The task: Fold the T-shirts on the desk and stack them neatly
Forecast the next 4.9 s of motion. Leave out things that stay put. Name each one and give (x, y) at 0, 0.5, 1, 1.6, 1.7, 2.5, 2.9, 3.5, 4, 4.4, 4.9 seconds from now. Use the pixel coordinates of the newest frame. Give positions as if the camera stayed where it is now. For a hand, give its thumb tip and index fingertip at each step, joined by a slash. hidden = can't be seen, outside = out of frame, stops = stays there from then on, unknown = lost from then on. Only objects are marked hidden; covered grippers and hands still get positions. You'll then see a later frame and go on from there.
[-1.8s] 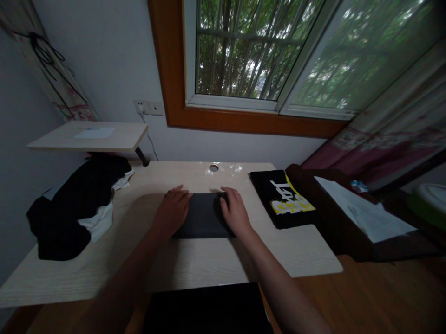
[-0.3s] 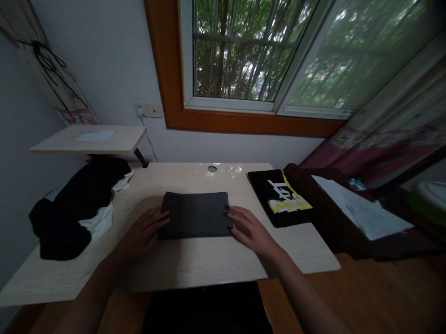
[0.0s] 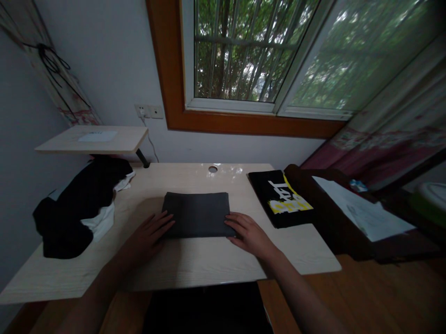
folded dark gray T-shirt: (197, 214) (197, 214) (203, 223) (202, 214) (202, 214) (202, 205) stops
left hand: (160, 238)/(175, 223) (155, 235)/(169, 220) (157, 212)/(160, 214) (169, 202)/(166, 197) (173, 209)/(164, 198) (175, 217)/(170, 201) (192, 210)/(197, 200) (194, 210)/(191, 196) (188, 214)/(183, 198) (186, 215)/(182, 199) (179, 211)/(179, 202)
right hand: (230, 238)/(223, 223) (234, 230)/(227, 221) (249, 201)/(243, 203) (232, 197)/(232, 191) (232, 205)/(233, 194) (234, 208)/(235, 200) (221, 199)/(218, 189) (210, 208)/(214, 194) (219, 210)/(223, 198) (225, 213)/(226, 199) (221, 224)/(223, 208)

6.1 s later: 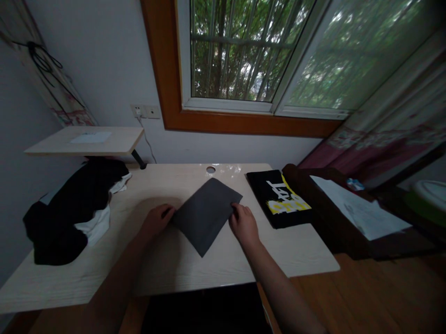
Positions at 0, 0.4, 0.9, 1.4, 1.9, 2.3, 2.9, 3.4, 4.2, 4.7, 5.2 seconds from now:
folded dark gray T-shirt: (207, 214) (219, 220) (219, 221) (208, 219) (200, 232) (202, 232) (206, 231) (206, 230) (279, 187) (279, 191) (281, 193)
left hand: (174, 209)/(175, 212) (196, 248)/(197, 253) (190, 215)/(192, 206) (190, 205)/(181, 191) (185, 199)/(179, 194) (187, 201)/(193, 202) (189, 199)/(192, 197) (190, 204)/(189, 195) (184, 200)/(186, 193) (186, 200)/(188, 195) (188, 202)/(189, 196)
right hand: (235, 214)/(231, 205) (238, 205)/(237, 198) (234, 206)/(235, 198) (221, 203)/(221, 194) (215, 212)/(215, 202) (214, 210)/(217, 198) (219, 214)/(214, 210) (217, 217)/(214, 207) (282, 174)/(279, 172) (289, 189)/(289, 176) (295, 191)/(293, 183)

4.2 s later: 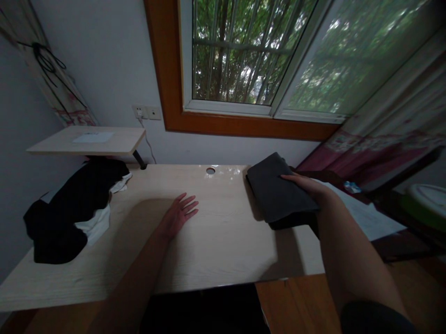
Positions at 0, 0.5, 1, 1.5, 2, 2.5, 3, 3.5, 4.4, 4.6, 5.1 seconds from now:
folded dark gray T-shirt: (278, 188) (278, 192) (280, 194) (281, 195) stops
right hand: (281, 176)/(278, 174) (288, 191)/(287, 178) (294, 193)/(292, 185) (295, 194)/(294, 188) (266, 179)/(263, 169) (260, 180)/(257, 172) (261, 187)/(260, 177) (271, 202)/(269, 190) (270, 194)/(271, 185) (264, 181)/(266, 174) (272, 178)/(275, 173)

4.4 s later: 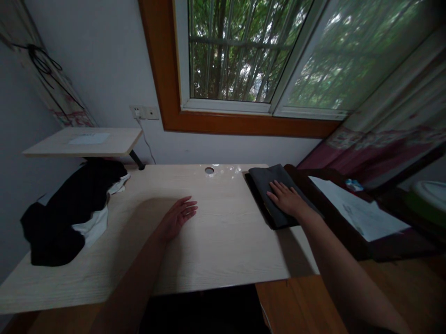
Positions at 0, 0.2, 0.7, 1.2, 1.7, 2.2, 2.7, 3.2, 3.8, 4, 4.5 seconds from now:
left hand: (187, 205)/(190, 198) (187, 205)/(190, 198) (187, 205)/(190, 198) (187, 206)/(190, 199) (186, 206)/(190, 199) (186, 205)/(190, 199) (186, 206)/(190, 199) (185, 208)/(187, 198) (189, 208)/(192, 202) (187, 209)/(189, 204) (95, 200)/(94, 189)
right hand: (269, 193)/(270, 184) (263, 180)/(265, 173) (271, 177)/(274, 172) (281, 197)/(281, 189) (282, 199)/(279, 188) (268, 208)/(268, 193) (271, 210)/(264, 203) (230, 209)/(223, 204) (232, 209)/(225, 207) stops

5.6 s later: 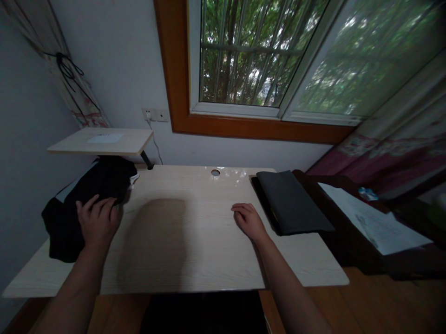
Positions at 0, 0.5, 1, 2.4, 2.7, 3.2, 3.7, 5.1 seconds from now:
black T-shirt with pale gray print: (88, 199) (110, 213) (179, 220) (194, 205) (192, 205) (184, 203) (182, 202) (205, 197)
left hand: (117, 209)/(117, 202) (159, 212)/(162, 208) (216, 223)/(222, 223) (156, 207)/(162, 197) (154, 204)/(156, 197) (130, 203)/(130, 197) (133, 202)/(129, 196) (167, 206)/(169, 201)
right hand: (238, 213)/(231, 211) (238, 213)/(231, 210) (228, 225)/(222, 208) unknown

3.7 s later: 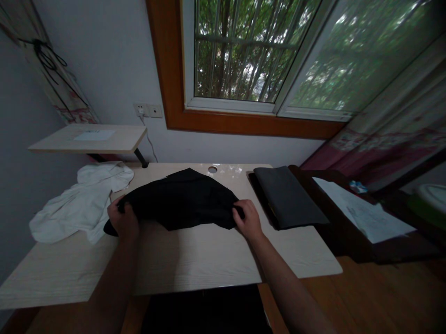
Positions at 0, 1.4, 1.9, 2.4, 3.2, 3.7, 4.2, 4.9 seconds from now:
black T-shirt with pale gray print: (180, 200) (204, 195) (206, 194) (202, 196) (201, 196) (195, 201) (185, 199) (190, 199)
left hand: (128, 203)/(123, 196) (164, 205)/(166, 200) (152, 200)/(153, 198) unknown
right hand: (235, 210)/(233, 206) (257, 197)/(252, 195) (257, 196)/(252, 187) (230, 217)/(224, 210) (247, 202)/(242, 198) (254, 201)/(249, 198) (244, 206)/(240, 194) (242, 203)/(240, 201)

